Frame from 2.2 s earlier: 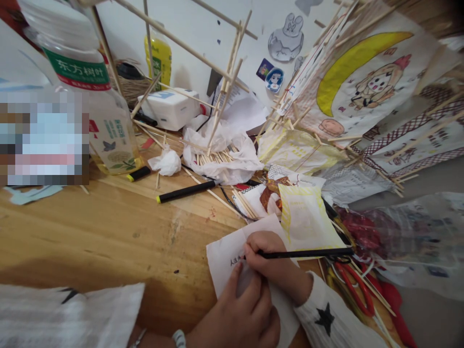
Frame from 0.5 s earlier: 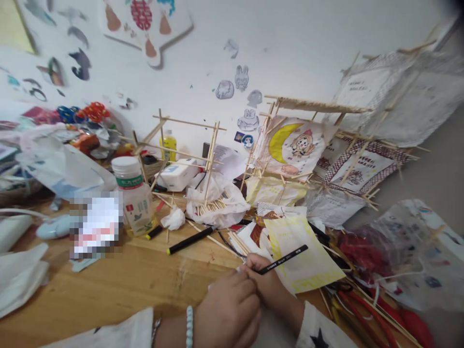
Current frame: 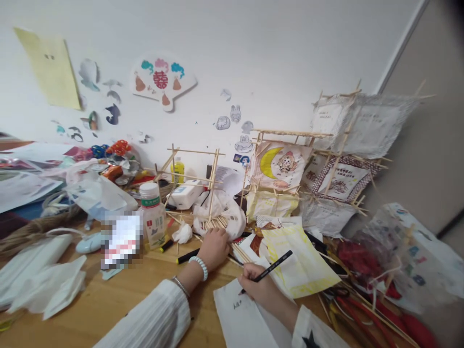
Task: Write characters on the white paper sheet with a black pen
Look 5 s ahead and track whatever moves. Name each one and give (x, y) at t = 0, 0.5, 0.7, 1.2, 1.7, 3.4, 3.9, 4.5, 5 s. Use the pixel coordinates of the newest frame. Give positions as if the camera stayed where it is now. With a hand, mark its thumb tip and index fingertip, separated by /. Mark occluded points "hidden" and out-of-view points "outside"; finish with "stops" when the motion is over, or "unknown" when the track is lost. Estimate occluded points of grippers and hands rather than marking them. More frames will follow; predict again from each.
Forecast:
black pen: (268, 270) (265, 272) (264, 272) (264, 271) (262, 271) (263, 272) (272, 270) (274, 276) (276, 281)
white paper sheet: (246, 324) (246, 324) (246, 324) (246, 324) (246, 324) (246, 324) (246, 324) (259, 336) (260, 341)
white plastic bag of short sticks: (219, 215) (219, 223) stops
long wooden stick: (218, 260) (217, 268) (216, 271) (202, 269) stops
left hand: (227, 244)/(227, 243) (220, 261)/(219, 268) (213, 250)/(217, 256) (210, 234)/(210, 237) (211, 233)/(211, 234) unknown
right hand: (236, 277)/(248, 286) (234, 279)/(247, 287) (233, 279)/(246, 287) (236, 282)/(245, 287) (236, 283)/(244, 287) (237, 284)/(245, 289) (237, 277)/(248, 283) (241, 288)/(255, 295) (245, 292)/(257, 298)

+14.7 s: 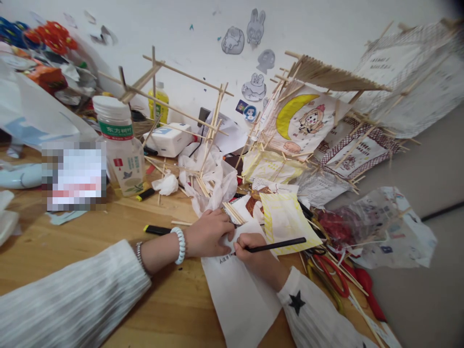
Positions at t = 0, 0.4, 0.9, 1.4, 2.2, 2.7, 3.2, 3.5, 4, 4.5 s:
black pen: (272, 246) (272, 246) (271, 247) (290, 245) (283, 238) (295, 240) (307, 233) (315, 249) (321, 259) (311, 254)
white paper sheet: (241, 283) (240, 283) (241, 283) (244, 276) (243, 256) (252, 242) (246, 248) (252, 237) (251, 245) (244, 241)
left hand: (227, 251)/(230, 242) (227, 250)/(230, 242) (227, 251)/(229, 242) (229, 249)/(225, 232) (239, 221)/(230, 215) (231, 206)/(223, 189) (230, 220)/(235, 189) (236, 214)/(230, 204) (238, 210)/(228, 202) (228, 217)/(222, 214)
right hand: (235, 247)/(247, 255) (235, 246)/(247, 255) (234, 247)/(246, 256) (260, 217)/(261, 224) (266, 217)/(266, 208) (284, 207)/(286, 202) (282, 211)/(282, 204) (293, 211)/(294, 205) (297, 212)/(299, 208) (285, 212)/(287, 209)

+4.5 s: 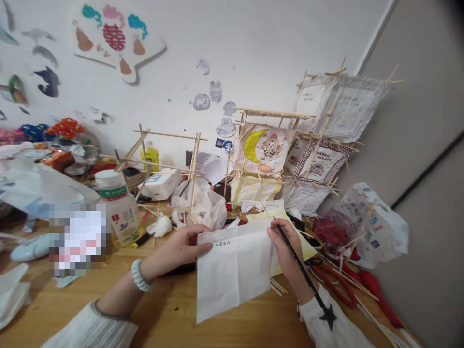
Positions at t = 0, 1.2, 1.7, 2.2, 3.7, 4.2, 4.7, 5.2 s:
black pen: (299, 266) (289, 273) (263, 274) (264, 276) (264, 278) (264, 277) stops
white paper sheet: (234, 267) (234, 309) (234, 315) (234, 317) (235, 320) stops
black marker with yellow end: (181, 269) (170, 266) stops
left hand: (215, 246)/(210, 244) (217, 275)/(219, 279) (222, 277)/(225, 275) (223, 280)/(226, 276) (224, 280)/(230, 276) (222, 280)/(225, 275) stops
right hand: (269, 230)/(271, 226) (244, 254)/(240, 264) (224, 276)/(238, 284) (227, 277)/(241, 285) stops

